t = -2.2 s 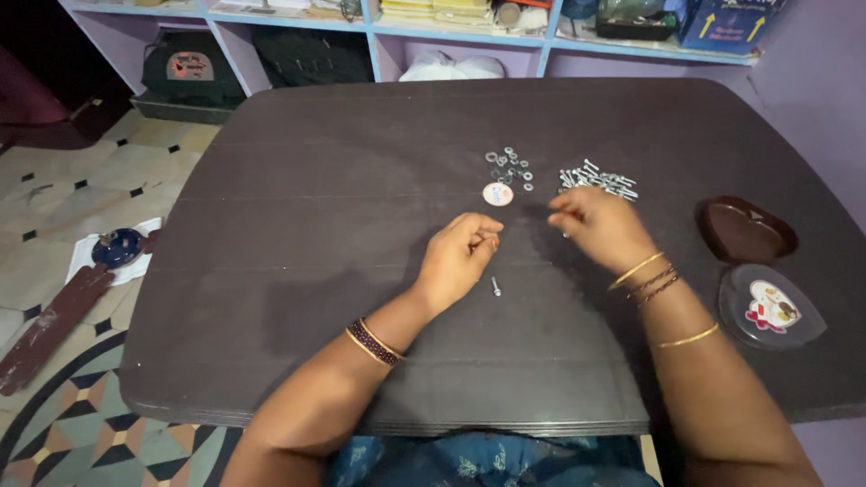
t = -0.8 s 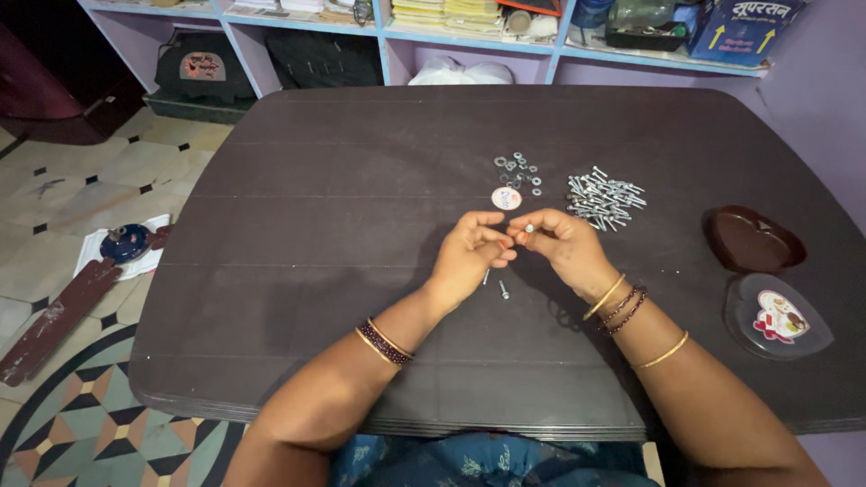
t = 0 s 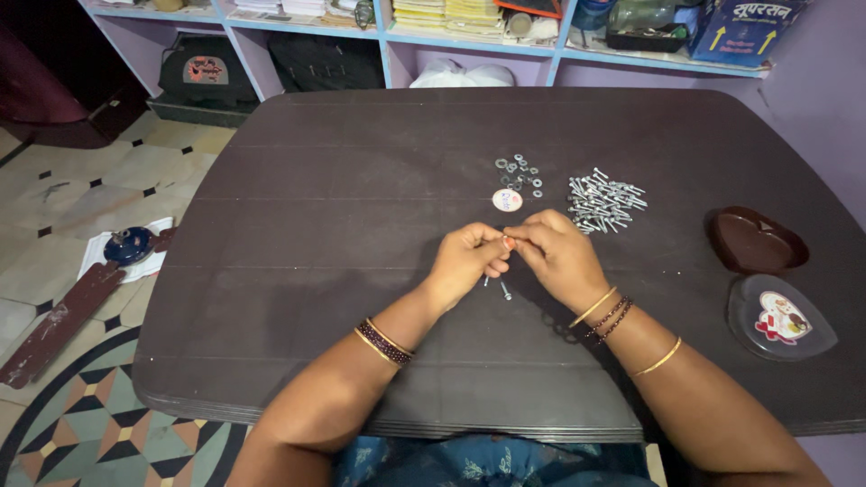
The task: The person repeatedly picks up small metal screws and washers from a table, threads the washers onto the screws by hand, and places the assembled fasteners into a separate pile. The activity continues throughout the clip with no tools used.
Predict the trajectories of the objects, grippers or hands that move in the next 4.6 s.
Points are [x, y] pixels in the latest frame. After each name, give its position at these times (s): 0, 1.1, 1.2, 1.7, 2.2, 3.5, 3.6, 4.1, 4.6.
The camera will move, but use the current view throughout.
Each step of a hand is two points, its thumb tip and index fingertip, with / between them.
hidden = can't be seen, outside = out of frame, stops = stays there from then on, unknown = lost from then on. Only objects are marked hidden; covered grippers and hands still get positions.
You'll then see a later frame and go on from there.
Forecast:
small silver screw: [507, 239] [502, 239] [509, 236] [508, 240] [594, 193] hidden hidden hidden hidden
small silver screw: [505, 289] [505, 289] [505, 289] [505, 289] [505, 289] [520, 280] [519, 263] [518, 242] [575, 210]
left hand: [507, 240]/[507, 245] [493, 231]/[497, 253] [501, 233]/[498, 254] [498, 236]/[494, 257] [506, 280]/[513, 257] [512, 279]/[516, 277] [512, 263]/[514, 259] [506, 241]/[506, 242] [490, 281]/[476, 255]
right hand: [515, 244]/[510, 230] [509, 243]/[510, 238] [514, 237]/[512, 240] [512, 245]/[511, 237] [603, 203]/[595, 189] [612, 222]/[611, 210] [591, 220]/[585, 210] [517, 250]/[513, 239] [576, 217]/[575, 204]

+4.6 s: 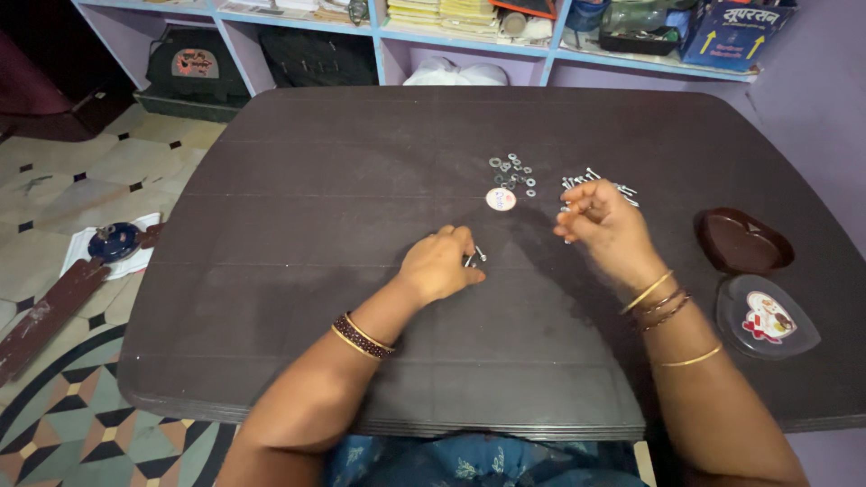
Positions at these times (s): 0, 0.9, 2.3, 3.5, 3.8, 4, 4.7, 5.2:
small silver screw: [480, 253] [483, 255] [513, 232] [501, 250] [613, 203] [629, 218] hidden hidden
left hand: [481, 278]/[467, 252] [470, 265]/[465, 260] [502, 247]/[505, 259] [501, 250]/[508, 241] [490, 263]/[493, 240] [482, 264]/[482, 258] [500, 257]/[492, 257] [506, 256]/[496, 256]
right hand: [567, 214]/[566, 201] [594, 239]/[594, 229] [515, 236]/[507, 221] [512, 255]/[509, 241] [617, 212]/[612, 198] [632, 226]/[631, 213] [622, 224]/[616, 215] [609, 233]/[607, 228]

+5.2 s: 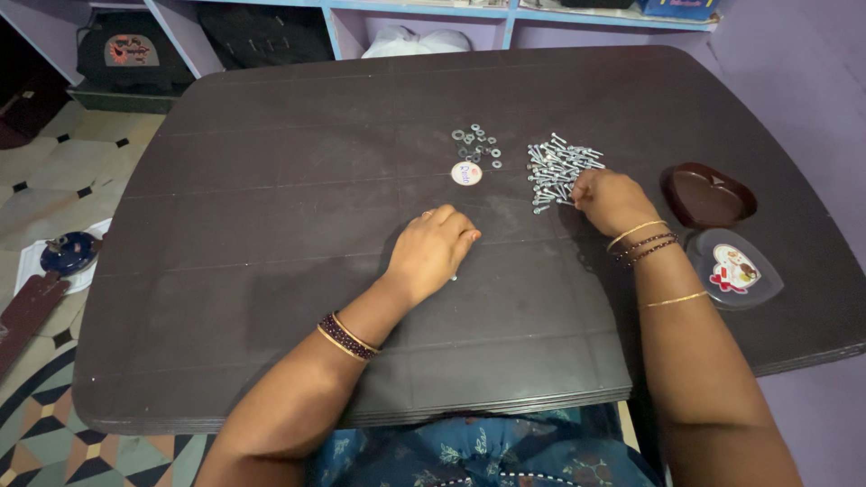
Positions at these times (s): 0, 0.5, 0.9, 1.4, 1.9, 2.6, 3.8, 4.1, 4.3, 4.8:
small silver screw: hidden hidden hidden [465, 225] [471, 222] [521, 190] [592, 168] hidden hidden hidden
left hand: [476, 235]/[466, 235] [475, 231]/[467, 232] [472, 227]/[470, 225] [464, 226]/[460, 212] [468, 226]/[472, 213] [476, 286]/[471, 229] [425, 241]/[433, 227] [421, 238]/[428, 231] [423, 240]/[426, 233] [428, 246]/[431, 238]
right hand: [579, 202]/[578, 197] [575, 202]/[572, 195] [507, 216]/[512, 202] [474, 235]/[475, 227] [477, 227]/[479, 222] [526, 200]/[527, 193] [598, 177]/[593, 167] [601, 176]/[595, 167] [596, 167]/[593, 159] [482, 233]/[479, 220]

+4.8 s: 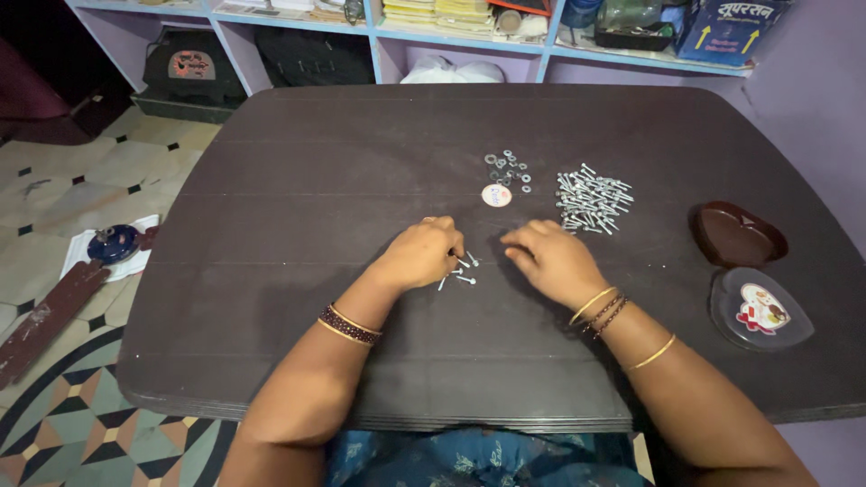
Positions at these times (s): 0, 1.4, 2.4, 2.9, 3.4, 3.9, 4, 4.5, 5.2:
small silver screw: [471, 258] [492, 246] [496, 243] [508, 240] [668, 177] [621, 208] [620, 209] hidden hidden
small silver screw: hidden hidden hidden hidden [470, 261] [481, 267] [481, 266] [487, 256] [490, 257]
small silver screw: [467, 279] [467, 279] [467, 279] [467, 279] [467, 279] [463, 286] [458, 293] [429, 312] [429, 312]
left hand: [453, 262]/[457, 254] [493, 248]/[495, 240] [493, 245]/[494, 236] [495, 263]/[484, 250] [462, 279]/[457, 261] [473, 269]/[472, 268] [475, 269]/[473, 266] [482, 260]/[477, 254] [470, 291]/[457, 273]
right hand: [508, 253]/[506, 240] [501, 244]/[497, 252] [504, 243]/[502, 250] [511, 249]/[509, 229] [669, 184]/[673, 168] [627, 214]/[621, 205] [628, 214]/[621, 205] [621, 219]/[615, 207] [492, 263]/[498, 254]

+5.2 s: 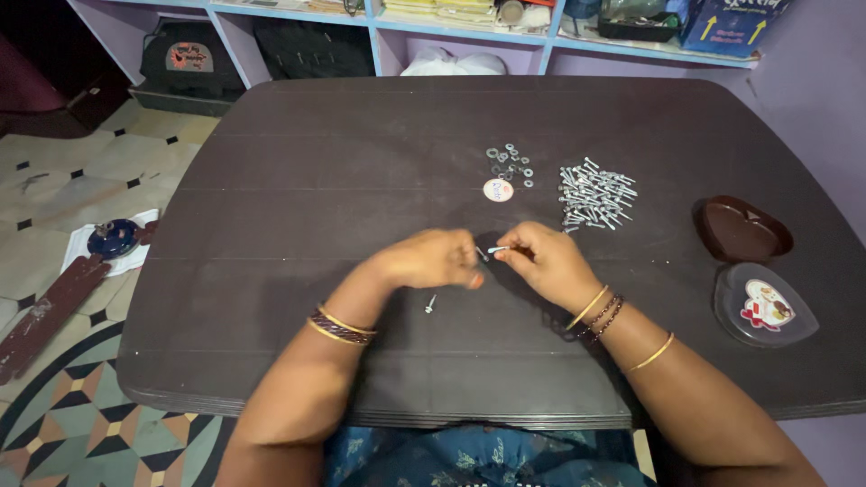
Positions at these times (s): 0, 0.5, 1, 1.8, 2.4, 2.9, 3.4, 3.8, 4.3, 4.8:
small silver screw: [497, 249] [509, 243] [513, 239] [502, 247] [501, 241] [498, 238] [503, 242] [551, 210] [671, 180] [633, 182]
left hand: [476, 283]/[463, 264] [448, 301]/[445, 295] [495, 255]/[501, 261] [498, 248]/[497, 251] [496, 241]/[500, 252] [497, 238]/[496, 256] [501, 247]/[497, 263] [500, 263]/[505, 261] stops
right hand: [499, 254]/[506, 246] [507, 249]/[514, 241] [510, 246]/[507, 233] [508, 251]/[509, 245] [509, 246]/[508, 241] [509, 245]/[504, 234] [508, 255]/[501, 227] [551, 220]/[550, 203] [676, 183]/[674, 169] [643, 195]/[635, 183]

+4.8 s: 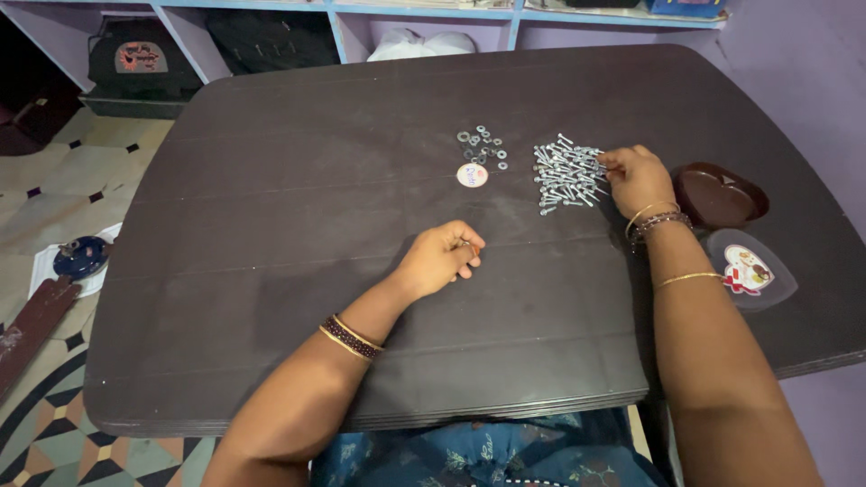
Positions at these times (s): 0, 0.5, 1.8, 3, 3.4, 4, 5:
small silver screw: hidden [470, 227] [635, 144] hidden hidden hidden hidden
small silver screw: hidden hidden hidden [463, 222] [473, 228] [530, 179] [524, 196]
left hand: [472, 247]/[478, 247] [462, 226]/[469, 198] [466, 245]/[461, 241] [463, 224]/[466, 213] [471, 232]/[466, 235] [467, 249]/[464, 220] [476, 258]/[463, 212]
right hand: [611, 172]/[602, 161] [486, 243]/[484, 220] [632, 149]/[631, 140] [504, 219]/[512, 198] [472, 239]/[479, 227] [531, 186]/[527, 173] [526, 202]/[518, 185]

